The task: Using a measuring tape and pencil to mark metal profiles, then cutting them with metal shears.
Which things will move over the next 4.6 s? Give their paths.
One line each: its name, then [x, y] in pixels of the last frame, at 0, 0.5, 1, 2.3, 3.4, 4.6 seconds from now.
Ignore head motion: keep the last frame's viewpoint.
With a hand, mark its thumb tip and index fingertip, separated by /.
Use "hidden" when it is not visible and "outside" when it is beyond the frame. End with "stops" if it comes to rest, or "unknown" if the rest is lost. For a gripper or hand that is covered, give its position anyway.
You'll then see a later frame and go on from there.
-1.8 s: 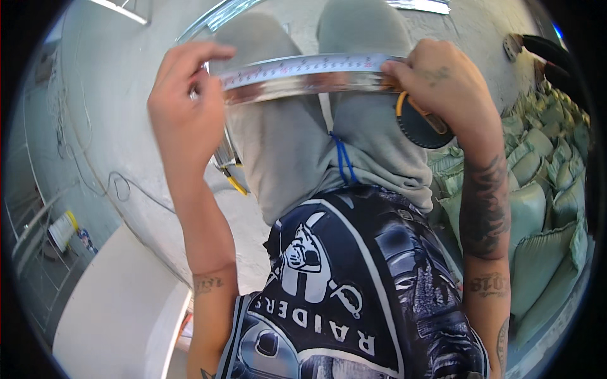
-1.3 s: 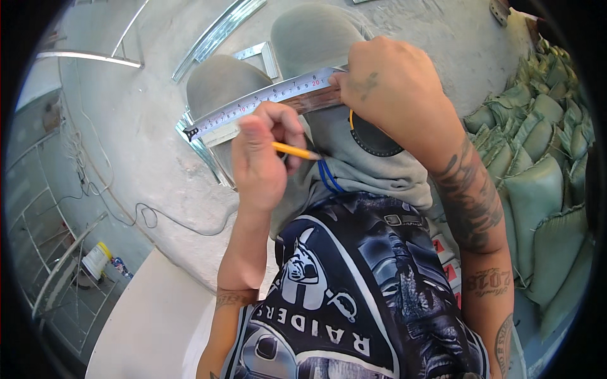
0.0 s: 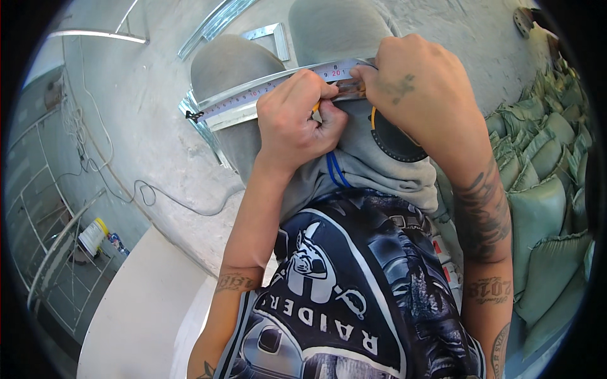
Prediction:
black and orange tape measure: [394, 138] [391, 139] [402, 135] hidden [517, 53] [510, 205]
yellow pencil: [316, 107] [312, 110] [343, 188] hidden hidden hidden
short metal profile: [270, 97] [268, 98] [291, 95] [282, 53] hidden hidden
left hand: [324, 101]/[328, 92] [323, 104]/[323, 98] [349, 187]/[346, 182] [345, 134]/[339, 127] [191, 132]/[184, 132] [359, 107]/[359, 107]
right hand: [362, 68]/[393, 73] [360, 70]/[392, 76] [367, 68]/[394, 75] [314, 46]/[326, 59] [517, 6]/[506, 21] [542, 175]/[517, 189]

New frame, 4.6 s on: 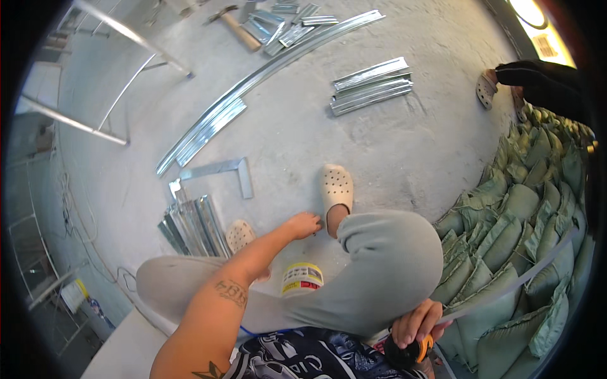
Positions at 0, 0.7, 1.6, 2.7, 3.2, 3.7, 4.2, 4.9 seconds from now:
black and orange tape measure: [410, 351] [421, 347] [382, 337] [376, 323] [418, 320] [367, 324] [398, 316] [394, 315]
short metal profile: [370, 74] [370, 74] [338, 80] [336, 20] [126, 284] [230, 376] [276, 286] [279, 298]
left hand: [312, 230]/[313, 229] [297, 142]/[298, 140] [308, 102]/[296, 96] [313, 52]/[304, 76] [65, 288]/[34, 266] [206, 346]/[234, 340] [307, 249]/[316, 238] [293, 291]/[271, 270]
right hand: [452, 320]/[419, 338] [458, 312]/[425, 332] [420, 315]/[383, 325] [409, 297]/[374, 305] [456, 265]/[432, 286] [405, 268]/[370, 290] [429, 277]/[400, 290] [423, 277]/[398, 288]

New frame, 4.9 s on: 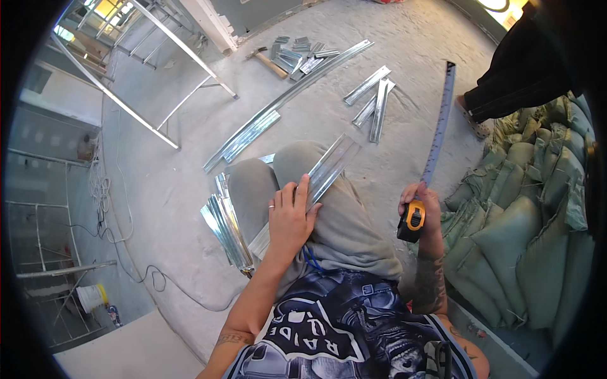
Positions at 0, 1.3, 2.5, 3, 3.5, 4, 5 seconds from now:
black and orange tape measure: [412, 221] hidden [315, 179] stops
short metal profile: [308, 192] [307, 149] [309, 146] [261, 164] stops
long metal profile: [283, 99] [283, 99] [283, 99] [283, 99] [268, 97] [171, 131] [158, 138]
yellow-handled metal shears: hidden hidden hidden hidden hidden [183, 289] [276, 302]
left hand: [321, 212]/[303, 177] [331, 182]/[331, 176] [310, 159]/[296, 152] [252, 151]/[239, 141] [197, 154]/[195, 146] [128, 198]/[116, 185] [274, 310]/[273, 311]
right hand: [426, 182]/[410, 201] [336, 152]/[327, 156] [385, 166]/[385, 160] [326, 162]/[323, 155] [298, 113]/[291, 103] [169, 157]/[167, 145] [125, 137]/[149, 139]

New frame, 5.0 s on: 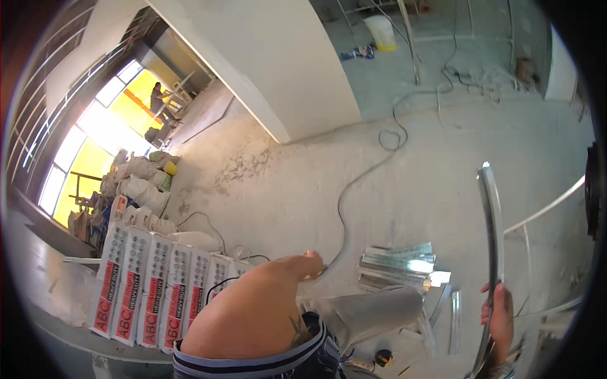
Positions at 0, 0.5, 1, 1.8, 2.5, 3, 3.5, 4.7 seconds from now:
long metal profile: [495, 275] [441, 257] [388, 222] [259, 102] [241, 103] [255, 86] [249, 86] [212, 90]
yellow-handled metal shears: [321, 269] [252, 309] [198, 327] [186, 206] [193, 157] [123, 114] [137, 121] [177, 119]
left hand: [312, 276]/[312, 269] [228, 317]/[236, 314] [182, 341]/[187, 329] [168, 224]/[175, 226] [178, 166]/[184, 166] [119, 111]/[117, 113] [136, 116]/[134, 117] [160, 126]/[166, 122]
right hand: [503, 283]/[488, 295] [449, 310]/[406, 305] [290, 194]/[306, 256] [187, 65]/[197, 93] [198, 75]/[206, 91] [216, 63]/[222, 76] [207, 62]/[210, 76] [179, 74]/[183, 83]

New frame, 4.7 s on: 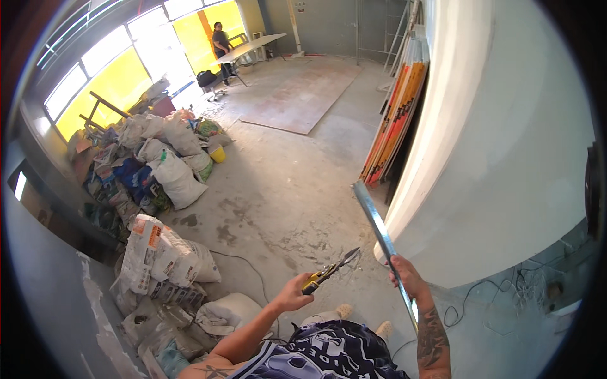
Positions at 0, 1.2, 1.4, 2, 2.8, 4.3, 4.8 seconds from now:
long metal profile: [391, 256] [365, 269] [363, 265] [351, 272] [353, 273] outside outside
yellow-handled metal shears: [327, 272] [323, 285] [327, 285] [324, 295] [328, 295] [392, 321] [404, 359]
left hand: [312, 298]/[313, 276] [301, 300]/[311, 281] [303, 300]/[314, 280] [304, 310]/[308, 296] [313, 313]/[316, 295] [361, 328]/[377, 320] [378, 365]/[390, 361]
right hand: [395, 257]/[386, 268] [369, 281]/[365, 291] [366, 280]/[364, 290] [359, 288]/[356, 298] [355, 285]/[356, 293] [430, 352]/[422, 355] outside

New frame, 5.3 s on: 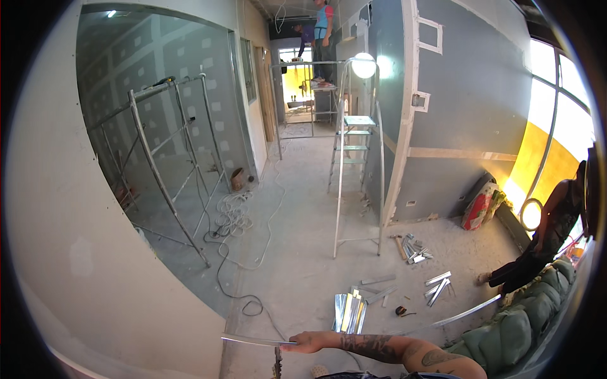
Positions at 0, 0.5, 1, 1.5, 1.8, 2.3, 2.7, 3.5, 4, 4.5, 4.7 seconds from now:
long metal profile: [398, 334] [399, 334] [427, 334] [359, 368] [374, 331] [407, 294] [422, 262] [410, 270] [418, 277] stops
yellow-handled metal shears: [278, 363] [279, 364] [270, 377] outside outside [297, 349] [344, 333] [343, 316] hidden hidden hidden
left hand: outside/[277, 377] outside/[278, 377] outside outside outside [308, 356]/[306, 359] [353, 335]/[354, 339] [358, 312]/[355, 312] [402, 304]/[402, 302] [393, 316]/[395, 312] [395, 318]/[395, 313]
right hand: [283, 347]/[294, 348] [284, 347]/[296, 349] [284, 354]/[284, 348] [272, 373]/[284, 376] [304, 337]/[318, 336] [361, 297]/[365, 294] [400, 269]/[401, 264] [400, 274]/[402, 267] [392, 278]/[394, 269] [389, 281]/[388, 272] [392, 276]/[392, 267]

